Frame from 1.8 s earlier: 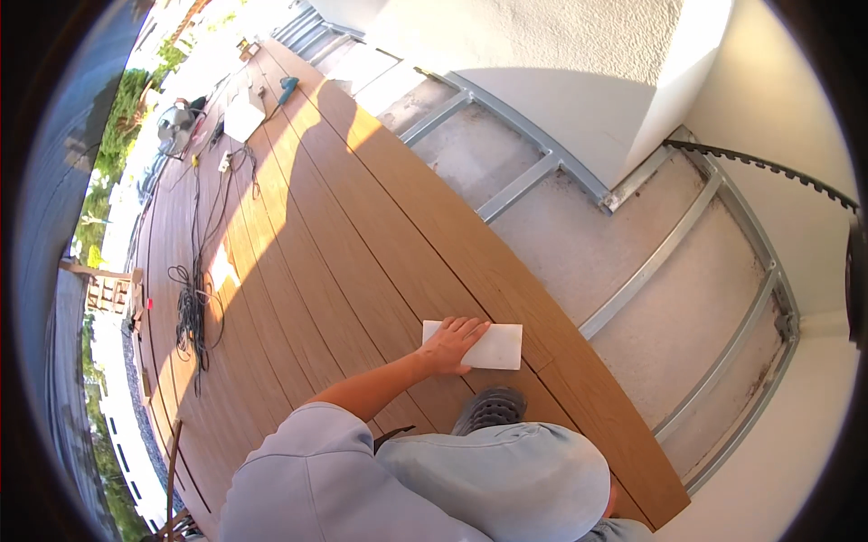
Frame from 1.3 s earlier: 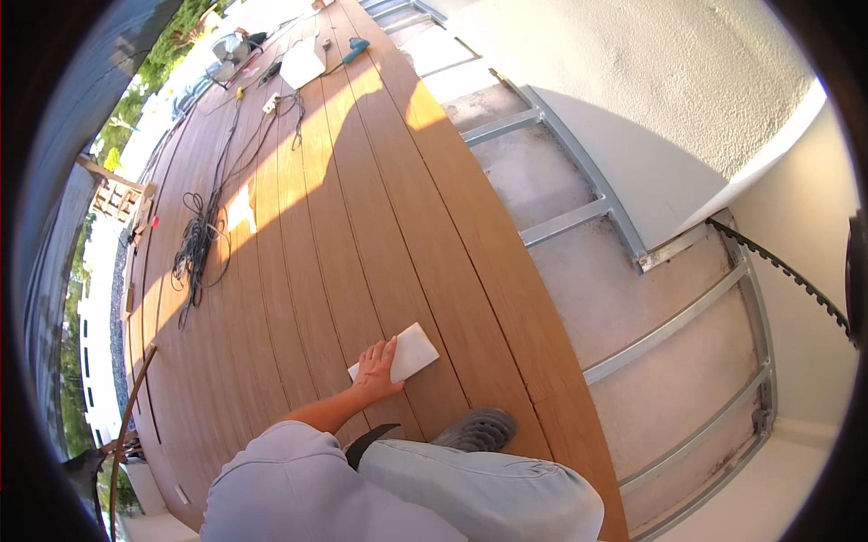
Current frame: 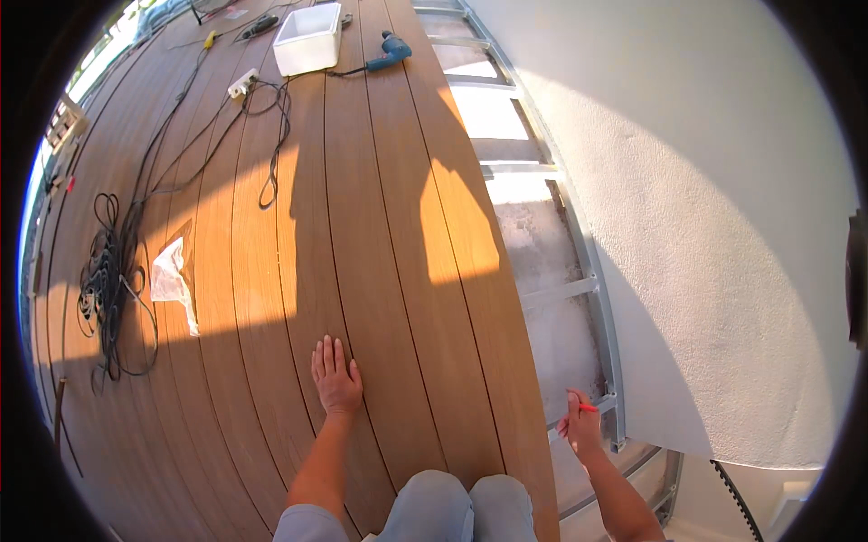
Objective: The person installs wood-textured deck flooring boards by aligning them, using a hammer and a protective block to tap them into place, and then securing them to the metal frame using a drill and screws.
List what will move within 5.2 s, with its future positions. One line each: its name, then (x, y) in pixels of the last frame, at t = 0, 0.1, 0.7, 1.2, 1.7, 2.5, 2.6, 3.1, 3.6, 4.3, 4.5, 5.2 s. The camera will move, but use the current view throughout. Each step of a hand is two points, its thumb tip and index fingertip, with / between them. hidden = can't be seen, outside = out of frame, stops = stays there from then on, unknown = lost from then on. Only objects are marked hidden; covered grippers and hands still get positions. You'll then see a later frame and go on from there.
red pencil: (586, 408) (518, 336) (425, 196) (415, 205) (414, 205) (407, 204) (413, 208) (410, 207) (410, 199) (437, 174) (369, 260) (528, 403)
white foam box of fasteners: (308, 39) (308, 39) (308, 39) (315, 29) (325, 73) (342, 231) (342, 231) (342, 231) (342, 231) (342, 231) (319, 241) (456, 341)
blue corded drill: (392, 53) (392, 53) (392, 53) (392, 53) (392, 53) (392, 53) (392, 53) (404, 50) (407, 74) (171, 282) (214, 469) outside
white power strip: (243, 84) (243, 84) (243, 84) (243, 84) (243, 84) (243, 84) (243, 84) (243, 84) (243, 84) (264, 75) (230, 96) (268, 161)
left hand: (349, 361)/(335, 340) (349, 366)/(334, 344) (342, 326)/(334, 304) (308, 59)/(312, 34) (308, 117)/(315, 104) (370, 81)/(362, 61) (385, 85)/(371, 66) (409, 79)/(391, 85) (406, 107)/(388, 105) (197, 390)/(171, 396) (249, 514)/(245, 528) outside
right hand: (570, 398)/(561, 396) (513, 327)/(510, 312) (422, 188)/(424, 180) (417, 197)/(420, 187) (413, 199)/(417, 190) (411, 196)/(414, 192) (415, 199)/(418, 195) (411, 200)/(415, 197) (413, 189)/(417, 190) (418, 175)/(430, 162) (366, 251)/(378, 228) (514, 399)/(516, 388)

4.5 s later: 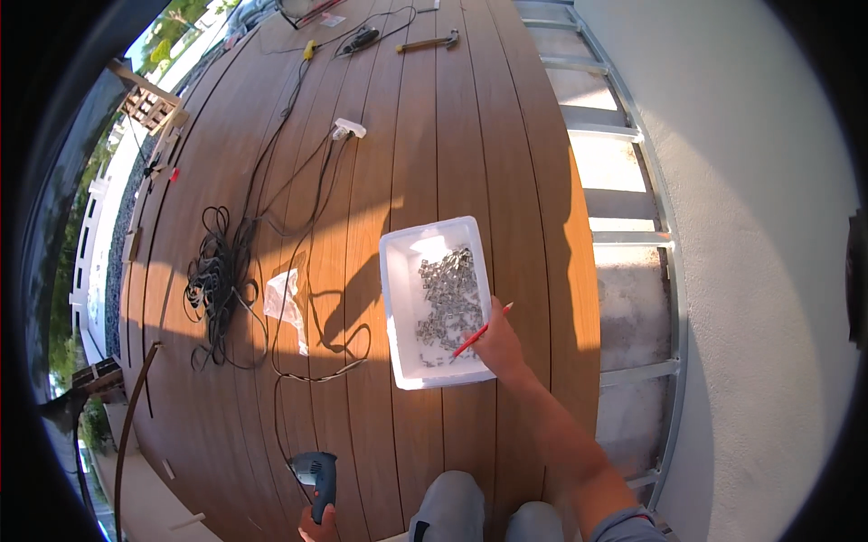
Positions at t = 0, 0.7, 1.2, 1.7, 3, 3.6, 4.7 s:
red pencil: (480, 332) (584, 483) outside hidden outside outside outside
white foam box of fasteners: (438, 302) (546, 413) (519, 518) stops
blue corded drill: (317, 476) outside outside outside outside outside outside
white power strip: (349, 130) (391, 220) stops
left hand: (332, 505)/(323, 510) outside outside outside (356, 476)/(353, 471) (482, 452)/(486, 436) (515, 503)/(519, 497)
right hand: (479, 325)/(493, 302) (571, 466)/(578, 456) outside outside outside outside outside

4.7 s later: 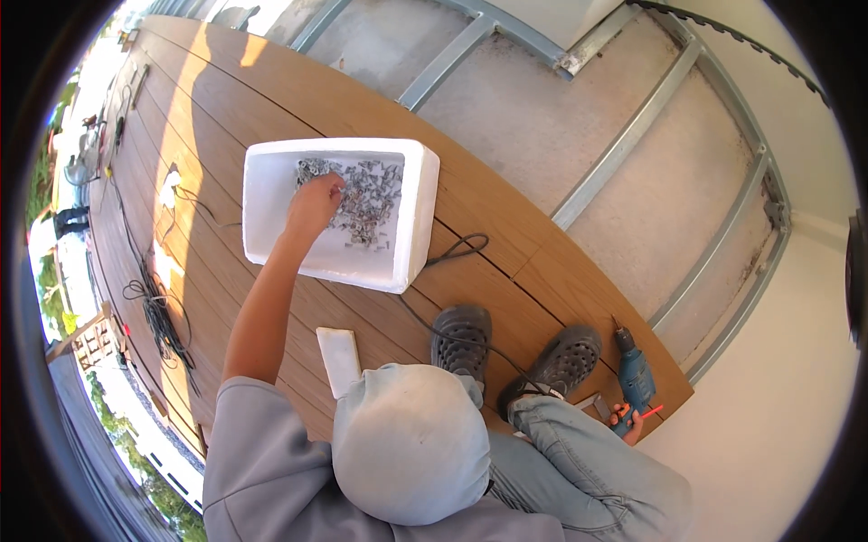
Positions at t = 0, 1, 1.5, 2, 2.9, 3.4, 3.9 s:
red pencil: (650, 413) (632, 406) (624, 407) stops
claw hammer with yellowish handle: hidden (570, 429) (570, 429) (580, 441) (613, 446) (672, 317) (604, 212)
small metal deck clip: (335, 192) (504, 185) (540, 171) (551, 193) (569, 219) (564, 221) (562, 223)
left hand: (339, 196)/(337, 188) (460, 177)/(460, 172) (519, 164)/(517, 156) (541, 201)/(538, 193) (549, 211)/(545, 206) (544, 214)/(542, 209) (548, 208)/(538, 204)
right hand: (638, 412)/(625, 406) (617, 414)/(607, 414) (587, 433)/(588, 435) (574, 438)/(579, 441) (602, 444)/(601, 449) (664, 333)/(672, 328) (609, 226)/(611, 223)

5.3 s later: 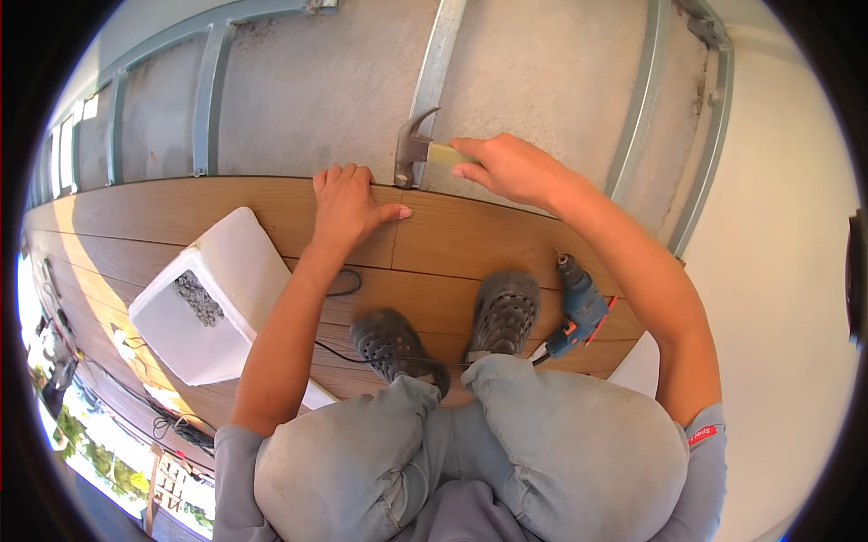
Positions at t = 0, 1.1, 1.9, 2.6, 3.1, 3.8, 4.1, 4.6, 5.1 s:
blue corded drill: (580, 304) (580, 304) (580, 304) (583, 292) (622, 292) (567, 290) (565, 283) (504, 241) (475, 247)
claw hammer with yellowish handle: (443, 154) (452, 250) (434, 266) stops
small screw: hidden hidden hidden (192, 284) (401, 230) (419, 251) (425, 236) (419, 191) (400, 194)
left hand: (404, 214)/(366, 190) (320, 195)/(318, 175) (235, 277)/(233, 274) (188, 291)/(188, 280) (388, 224)/(400, 230) (406, 241)/(409, 254) (414, 227)/(420, 243) (415, 199)/(429, 197) (412, 210)/(424, 197)
right hand: (456, 168)/(465, 159) (457, 268)/(470, 248) (525, 265)/(526, 259) (577, 321)/(582, 310) (620, 335)/(625, 310) (585, 341)/(601, 293) (581, 350)/(586, 283) (540, 296)/(535, 216) (541, 290)/(482, 216)

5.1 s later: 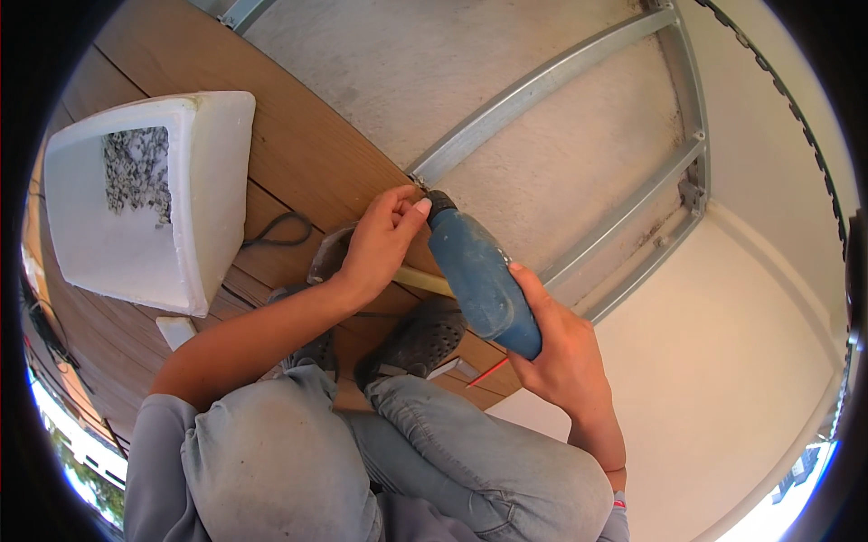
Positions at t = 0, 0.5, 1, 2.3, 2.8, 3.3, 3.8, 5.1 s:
blue corded drill: (480, 278) (461, 240) (457, 232) (456, 229) (448, 229) (465, 282) (535, 323) (477, 359)
small screw: (422, 188) (413, 179) (415, 172) (415, 170) hidden hidden hidden hidden
left hand: (429, 211)/(437, 204) (511, 301)/(548, 255) (502, 290)/(539, 237) (500, 288)/(529, 235) (494, 278)/(520, 227) (439, 296)/(441, 231) (184, 166)/(182, 160) (169, 188)/(169, 181)
right hand: (516, 336)/(516, 261) (509, 340)/(520, 279) (510, 333)/(518, 273) (501, 326)/(509, 267) (499, 313)/(505, 248) (508, 308)/(523, 227) (530, 363)/(565, 312) (493, 386)/(484, 387)

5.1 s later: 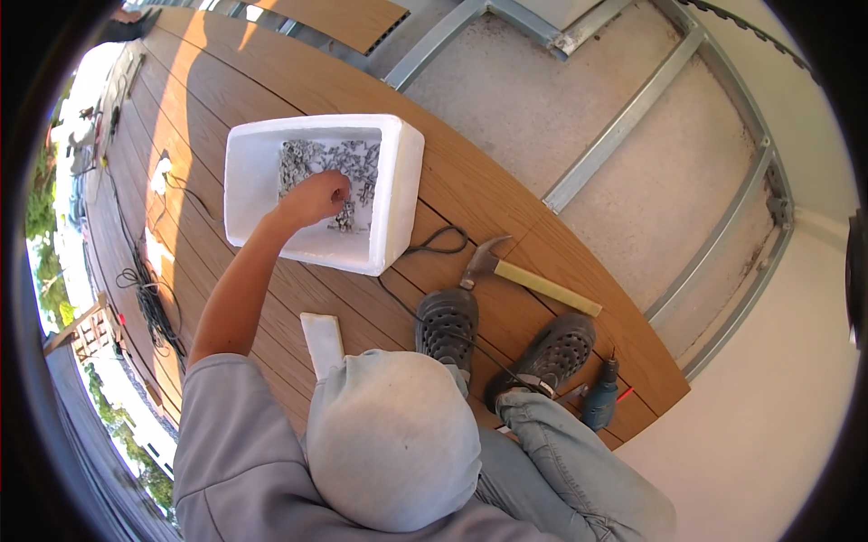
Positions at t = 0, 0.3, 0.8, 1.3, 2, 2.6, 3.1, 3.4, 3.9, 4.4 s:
claw hammer with yellowish handle: (532, 282) (532, 282) (523, 275) (570, 311) (696, 341) (660, 336) (658, 338) (653, 341) (653, 345) (653, 350)
small metal deck clip: hidden hidden (327, 204) (316, 202) (308, 192) (635, 289) (642, 302) (640, 308) (636, 317) (637, 296)
left hand: (338, 203)/(338, 198) (339, 214)/(340, 211) (319, 202)/(318, 200) (311, 189)/(306, 191) (312, 199)/(306, 188) (646, 300)/(645, 298) (657, 304)/(657, 304) (654, 310)/(655, 309) (637, 329)/(639, 327) (635, 265)/(636, 265)
right hand: (614, 426)/(605, 429) (630, 383)/(630, 391) (550, 295)/(552, 278) (586, 347)/(599, 330) (681, 376)/(687, 370) (656, 354)/(651, 355) (657, 351)/(651, 353) (652, 356)/(647, 358) stops

